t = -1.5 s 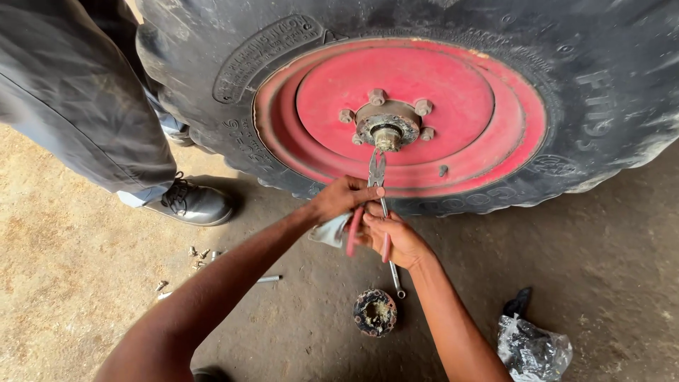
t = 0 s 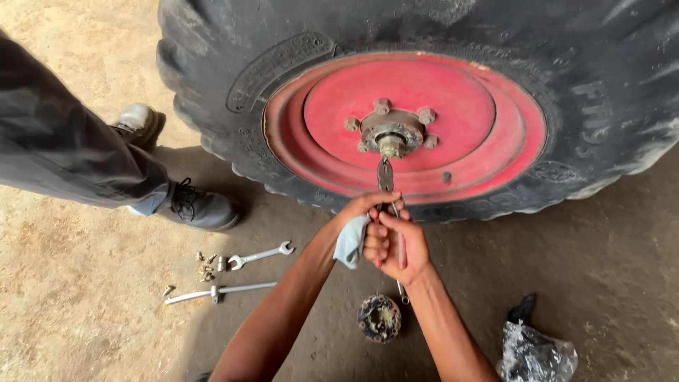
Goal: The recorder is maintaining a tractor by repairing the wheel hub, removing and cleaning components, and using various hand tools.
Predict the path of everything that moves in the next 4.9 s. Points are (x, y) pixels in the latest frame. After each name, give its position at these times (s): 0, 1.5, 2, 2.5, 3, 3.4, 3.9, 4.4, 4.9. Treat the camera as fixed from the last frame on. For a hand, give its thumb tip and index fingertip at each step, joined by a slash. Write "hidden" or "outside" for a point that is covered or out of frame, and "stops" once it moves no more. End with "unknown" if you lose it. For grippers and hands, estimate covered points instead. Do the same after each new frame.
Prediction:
red-handled pliers: (388, 208) (433, 195) (425, 181) (420, 173) (383, 219) (355, 200) (353, 193) (356, 191) (347, 188)
light blue cloth: (351, 241) (369, 218) (364, 228) (367, 229) (346, 222) (319, 196) (311, 188) (315, 200) hidden
left hand: (399, 194)/(397, 210) (386, 168)/(382, 159) (372, 176)/(374, 165) (379, 179)/(381, 168) (363, 175)/(369, 172) (365, 160)/(368, 162) (375, 164)/(367, 163) (373, 164)/(369, 163) (365, 172)/(349, 176)
right hand: (384, 215)/(378, 217) (440, 214)/(440, 186) (446, 202)/(435, 166) (443, 186)/(433, 162) (375, 233)/(362, 219) (352, 201)/(339, 191) (346, 185)/(340, 176) (353, 183)/(342, 191) (333, 188)/(326, 179)

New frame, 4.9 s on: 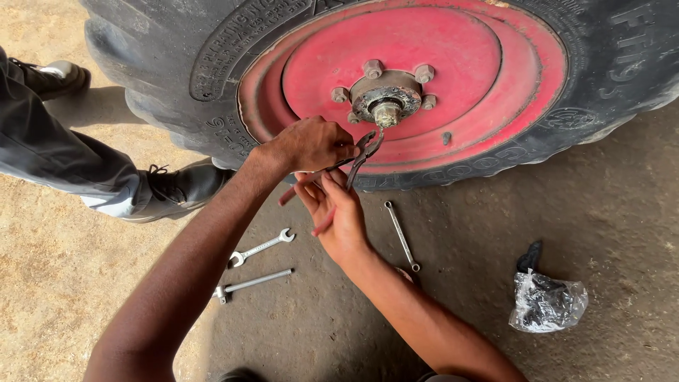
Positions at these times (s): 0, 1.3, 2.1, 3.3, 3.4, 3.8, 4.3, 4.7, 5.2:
red-handled pliers: (342, 172) (344, 158) (376, 170) (376, 186) (376, 182) (387, 181) (381, 197) (405, 149) (399, 171)
light blue cloth: hidden (288, 145) (337, 212) (329, 212) (330, 210) (343, 226) (298, 215) (295, 211) (304, 217)
left hand: (359, 151)/(340, 157) (360, 169)/(346, 155) (383, 172)/(370, 160) (381, 169)/(364, 181) (379, 161)/(362, 176) (381, 153)/(367, 175) (344, 150)/(338, 163) (335, 153)/(326, 161) (348, 164)/(340, 168)
right hand: (326, 175)/(316, 166) (320, 170)/(317, 156) (360, 179)/(364, 159) (367, 194)/(351, 193) (369, 189)/(352, 191) (377, 177)/(364, 190) (366, 206)/(371, 212) (405, 157)/(412, 147) (391, 177)/(395, 178)

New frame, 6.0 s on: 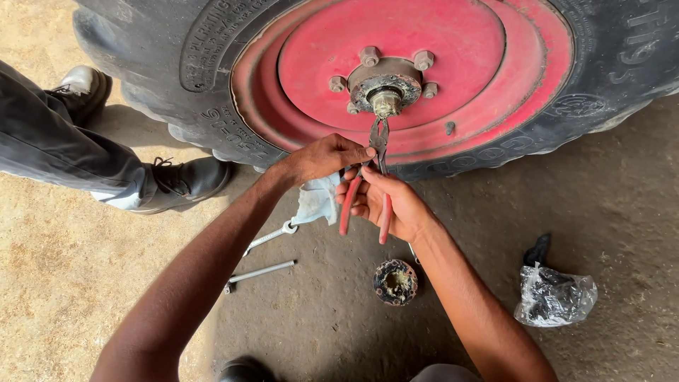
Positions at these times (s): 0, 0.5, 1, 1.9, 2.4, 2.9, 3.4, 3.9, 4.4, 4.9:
red-handled pliers: (371, 176) (371, 181) (356, 172) (345, 167) (376, 160) (383, 153) (380, 143) (379, 146) (376, 145) (386, 167)
light blue cloth: (317, 201) (319, 203) (303, 202) (273, 201) (305, 217) (351, 259) (347, 227) (336, 237) (319, 218) (326, 233)
left hand: (374, 154)/(363, 175) (374, 157)/(364, 179) (353, 132)/(345, 158) (310, 139)/(310, 152) (340, 150)/(347, 167) (381, 216)/(386, 203) (374, 164)/(371, 183) (371, 161)/(361, 194) (348, 147)/(337, 147) (394, 153)/(397, 174)
right hand: (369, 166)/(350, 177) (366, 166)/(357, 179) (348, 155)/(338, 158) (349, 148)/(337, 149) (368, 161)/(352, 152) (368, 152)/(383, 161) (395, 132)/(381, 133) (382, 161)/(349, 155) (382, 156)/(352, 165) (385, 179)/(375, 183)

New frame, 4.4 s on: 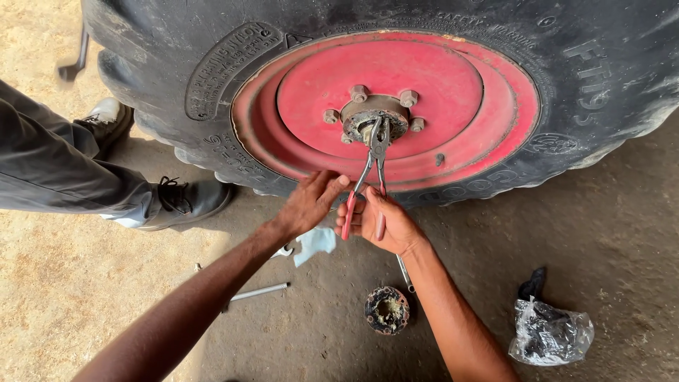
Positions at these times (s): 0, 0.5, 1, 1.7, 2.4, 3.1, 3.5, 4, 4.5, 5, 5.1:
red-handled pliers: (370, 177) (378, 198) (400, 160) (373, 204) (399, 175) (399, 181) (404, 164) (400, 166) (377, 198) (369, 185) (369, 185)
left hand: (345, 179)/(337, 178) (386, 186)/(388, 204) (402, 142)/(408, 175) (333, 177)/(341, 184) (320, 176)/(326, 177) (320, 185)/(321, 188) (327, 185)/(328, 189) (333, 192)/(336, 195) (350, 173)/(364, 191) (374, 172)/(374, 188) (375, 174)/(371, 190)
right hand: (375, 188)/(348, 195) (376, 209)/(367, 213) (393, 191)/(377, 171) (370, 210)/(364, 213) (412, 188)/(408, 168) (418, 182)/(407, 165) (422, 173)/(418, 156) (423, 178)/(421, 158) (380, 215)/(361, 195) (374, 200)/(360, 190) (372, 198)/(350, 199)

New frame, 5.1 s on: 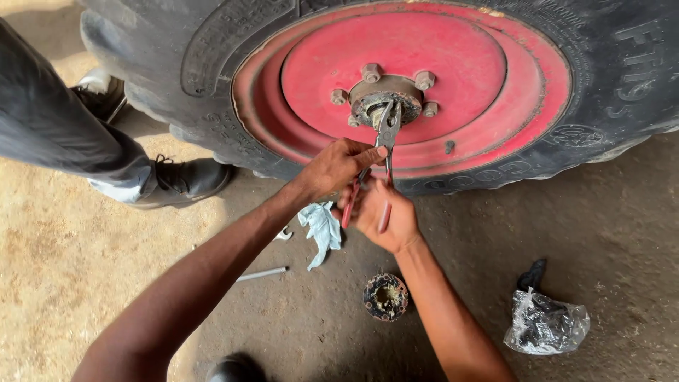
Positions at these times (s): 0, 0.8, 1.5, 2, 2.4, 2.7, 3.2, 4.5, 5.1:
red-handled pliers: (377, 164) (387, 165) (384, 163) (383, 171) (388, 167) (388, 164) (383, 168) (382, 169) (394, 168)
left hand: (384, 153)/(378, 170) (401, 160)/(402, 178) (399, 154)/(405, 180) (399, 167)/(405, 201) (393, 151)/(396, 177) (392, 147)/(397, 173) (389, 143)/(393, 181) (382, 153)/(398, 185) (397, 143)/(408, 180)
right hand: (380, 179)/(356, 179) (380, 192)/(373, 195) (393, 190)/(351, 185) (389, 182)/(364, 195) (387, 180)/(370, 194) (389, 179)/(372, 191) (395, 185)/(363, 197) (381, 193)/(364, 192) (388, 196)/(378, 194)

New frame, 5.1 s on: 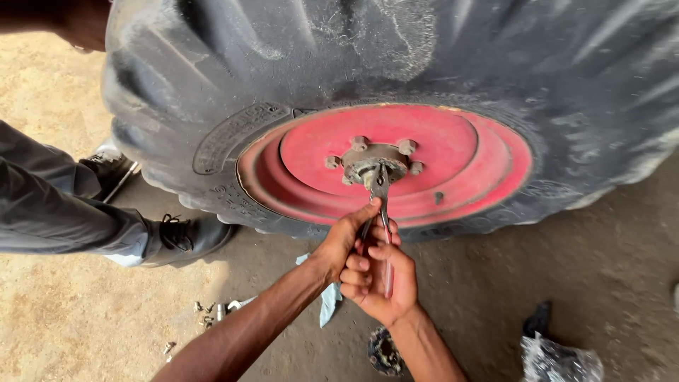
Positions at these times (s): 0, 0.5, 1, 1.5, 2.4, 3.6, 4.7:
red-handled pliers: (378, 223) (371, 227) (373, 219) (379, 222) (391, 194) (463, 295) (427, 307)
light blue cloth: (329, 299) (329, 299) (329, 299) (329, 299) (329, 299) (329, 299) (386, 303)
left hand: (378, 198)/(392, 233) (366, 197)/(384, 233) (370, 200)/(389, 231) (369, 187)/(388, 209) (387, 171)/(402, 199) (430, 265)/(432, 271) (399, 295)/(402, 283)
right hand: (373, 251)/(365, 249) (375, 252)/(351, 244) (376, 245)/(358, 244) (382, 233)/(362, 222) (393, 202)/(381, 208) (454, 306)/(448, 295) (383, 318)/(383, 321)

